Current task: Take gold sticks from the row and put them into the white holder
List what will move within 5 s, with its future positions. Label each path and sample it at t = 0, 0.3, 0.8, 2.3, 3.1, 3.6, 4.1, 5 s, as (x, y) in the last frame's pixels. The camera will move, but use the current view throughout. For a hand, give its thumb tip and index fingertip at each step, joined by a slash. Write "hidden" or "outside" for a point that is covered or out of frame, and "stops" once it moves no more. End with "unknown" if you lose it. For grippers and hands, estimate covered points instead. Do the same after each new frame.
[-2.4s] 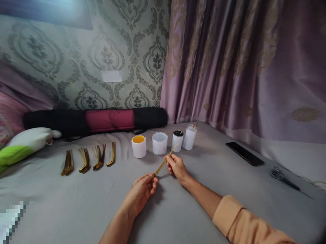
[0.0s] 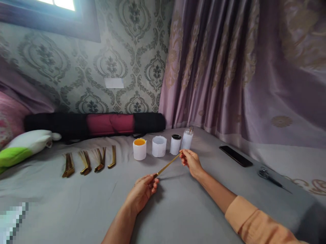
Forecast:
gold stick: (169, 164) (172, 162) (188, 150) (202, 120) (198, 121) (194, 126) (192, 130) (191, 132)
right hand: (183, 150)/(180, 152) (188, 148)/(186, 150) (203, 138)/(201, 140) (214, 108)/(210, 111) (207, 109)/(204, 111) (201, 114)/(198, 116) (195, 120)/(193, 122) (193, 124)/(192, 126)

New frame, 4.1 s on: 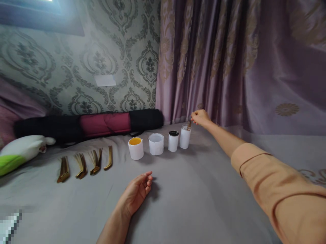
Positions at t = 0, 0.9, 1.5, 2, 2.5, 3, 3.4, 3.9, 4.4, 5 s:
right hand: (192, 114)/(190, 117) (190, 119)/(190, 120) (190, 121)/(190, 124) (191, 121)/(190, 124) (193, 118)/(190, 124) (195, 118)/(193, 123) (198, 118)/(195, 123) (201, 122)/(197, 125) (191, 135)/(189, 138) (167, 151)/(166, 154)

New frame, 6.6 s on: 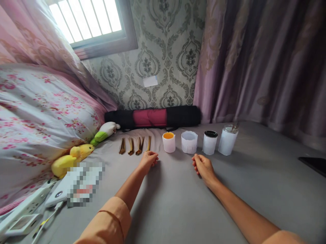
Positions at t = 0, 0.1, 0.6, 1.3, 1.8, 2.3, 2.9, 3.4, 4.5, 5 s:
left hand: (159, 154)/(158, 155) (156, 153)/(156, 154) (149, 151)/(150, 152) stops

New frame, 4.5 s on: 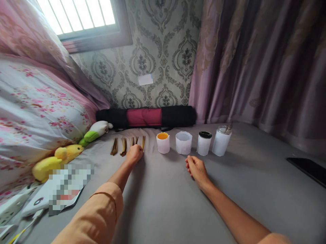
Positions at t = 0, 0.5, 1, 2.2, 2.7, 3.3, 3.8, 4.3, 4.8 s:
gold stick: hidden hidden hidden (150, 147) (151, 150) (151, 151) (150, 148) (154, 142) (164, 141)

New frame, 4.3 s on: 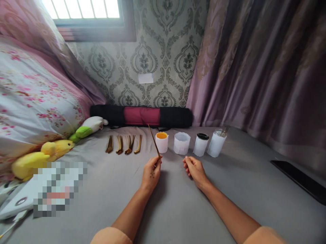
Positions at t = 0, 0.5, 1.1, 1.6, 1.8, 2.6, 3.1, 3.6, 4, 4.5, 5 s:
gold stick: (154, 141) (165, 140) (176, 148) (184, 154) (184, 155) (185, 158) (187, 158) (186, 160) stops
left hand: (161, 161)/(163, 157) (162, 162)/(167, 158) (163, 166)/(168, 160) (166, 168)/(170, 162) (167, 169)/(170, 163) (165, 167)/(169, 163) (168, 165)/(170, 163) (172, 167)/(174, 169) (174, 171)/(176, 171) (175, 174)/(177, 172) (175, 175)/(177, 172)
right hand: (186, 157)/(183, 163) (185, 158)/(182, 162) (183, 159)/(179, 159) (180, 162)/(178, 158) (181, 160)/(178, 158) (183, 158)/(180, 159) (186, 157)/(183, 158) (188, 156)/(184, 159) (188, 156)/(184, 160) stops

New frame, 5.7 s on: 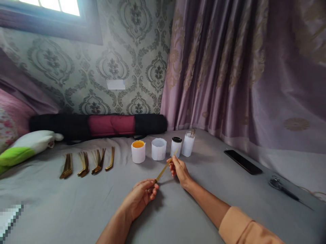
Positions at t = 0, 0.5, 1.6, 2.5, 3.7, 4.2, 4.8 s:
gold stick: (166, 166) (168, 166) (169, 167) (172, 166) (205, 123) (198, 123) (193, 126)
right hand: (174, 156)/(168, 162) (182, 150)/(177, 155) (181, 151)/(178, 154) (187, 149)/(184, 153) (222, 107)/(218, 113) (209, 107)/(205, 111) (198, 114)/(195, 116)

